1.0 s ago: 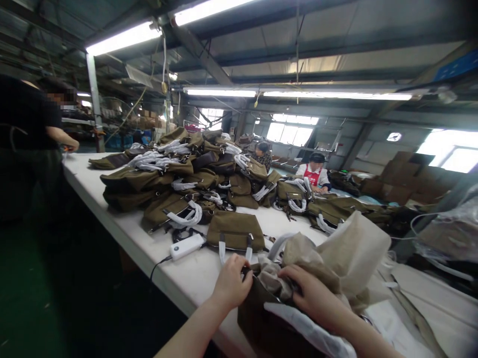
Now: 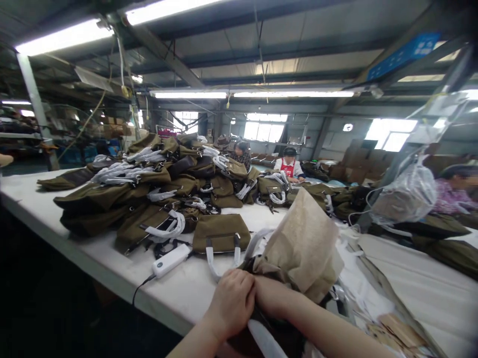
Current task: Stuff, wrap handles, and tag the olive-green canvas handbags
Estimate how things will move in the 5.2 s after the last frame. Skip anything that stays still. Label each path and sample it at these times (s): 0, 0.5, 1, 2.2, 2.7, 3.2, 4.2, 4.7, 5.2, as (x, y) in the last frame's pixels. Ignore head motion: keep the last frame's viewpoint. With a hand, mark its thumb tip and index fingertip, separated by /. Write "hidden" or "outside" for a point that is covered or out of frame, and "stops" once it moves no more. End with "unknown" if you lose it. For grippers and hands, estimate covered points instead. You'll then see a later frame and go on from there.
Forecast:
olive-green canvas handbag: (276, 336) (270, 332) (278, 330) (287, 312) (285, 322) (273, 316) (287, 315) (291, 324) (292, 334)
beige stuffing paper: (301, 250) (299, 251) hidden (299, 269) (312, 280) (313, 281) (322, 293) (312, 302) (300, 313)
left hand: (251, 286)/(255, 284) (253, 293)/(249, 305) (253, 295)/(253, 309) (300, 301)/(310, 291) (287, 280)/(293, 261) (304, 317)/(294, 281) (307, 307)/(315, 305) unknown

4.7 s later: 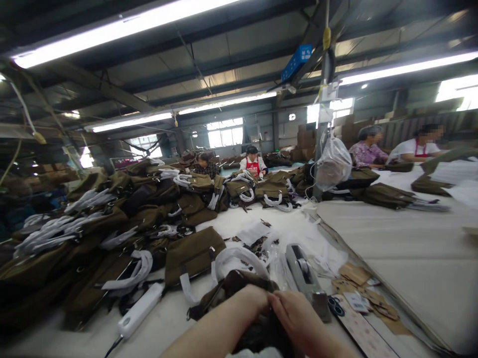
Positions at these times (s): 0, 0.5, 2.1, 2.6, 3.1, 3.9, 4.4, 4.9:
olive-green canvas handbag: (250, 320) (251, 330) (239, 329) (247, 326) (243, 326) (228, 325) (251, 322) (255, 330)
beige stuffing paper: (261, 290) (249, 307) hidden hidden hidden (223, 305) hidden hidden
right hand: (271, 289)/(274, 311) (294, 283)/(298, 291) unknown

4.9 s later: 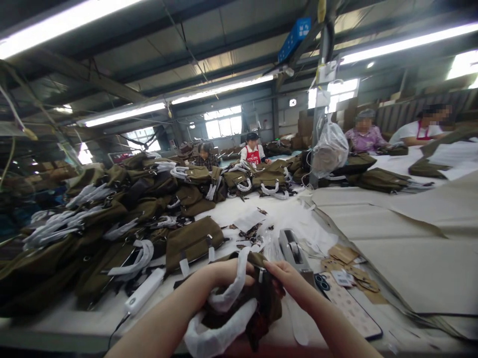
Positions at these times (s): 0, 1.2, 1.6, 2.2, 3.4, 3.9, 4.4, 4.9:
olive-green canvas handbag: (243, 303) (241, 321) (240, 315) (226, 303) (227, 313) (234, 309) (218, 295) (218, 298)
white wrapping strip: (300, 329) (300, 329) (300, 329) (300, 329) (300, 329) (300, 329) (297, 323) (283, 293)
left hand: (251, 287)/(256, 290) (257, 294)/(249, 306) unknown
right hand: (263, 261)/(271, 280) (258, 284)/(269, 308) (267, 281)/(283, 305) (250, 272)/(250, 253) (241, 270)/(247, 265) (260, 271)/(259, 254) (293, 311)/(297, 315) (291, 291)/(289, 292)

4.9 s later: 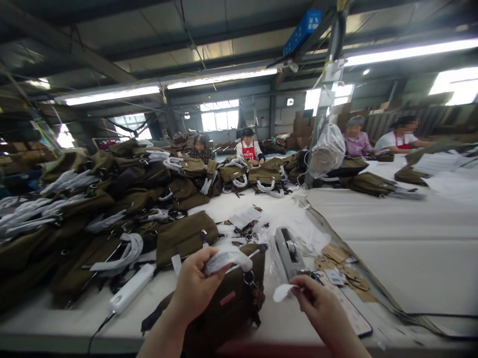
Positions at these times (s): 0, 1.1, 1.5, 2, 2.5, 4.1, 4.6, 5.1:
olive-green canvas handbag: (220, 301) (221, 308) (216, 307) (246, 304) (281, 283) (181, 300) (218, 340) (217, 336)
white wrapping strip: (283, 292) (232, 268) (223, 264) (232, 267) hidden hidden (241, 261) (234, 266)
left hand: (228, 258)/(225, 261) (217, 243)/(217, 264) (216, 242)/(214, 265) (229, 256)/(230, 269) (234, 261)/(233, 279) (241, 267)/(233, 248) (261, 316)/(243, 264) (228, 259)/(240, 248)
right hand: (293, 292)/(290, 292) (248, 277)/(235, 266) (223, 250)/(227, 254) (228, 250)/(227, 246) (229, 268)/(227, 275) (215, 283)/(225, 294) (235, 272)/(231, 250) (241, 270)/(229, 266)

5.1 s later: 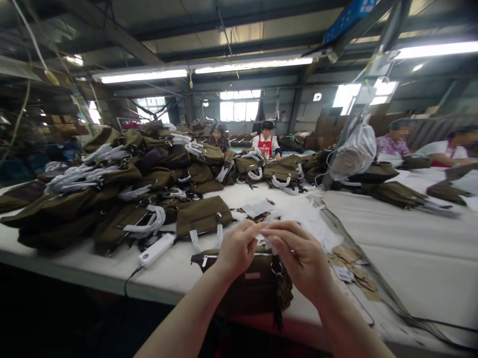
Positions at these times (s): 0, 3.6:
olive-green canvas handbag: (250, 286) (240, 265)
white wrapping strip: (262, 240) (248, 227)
left hand: (254, 235)/(265, 228) (270, 292)/(273, 298)
right hand: (274, 241)/(263, 237) (277, 319)/(274, 303)

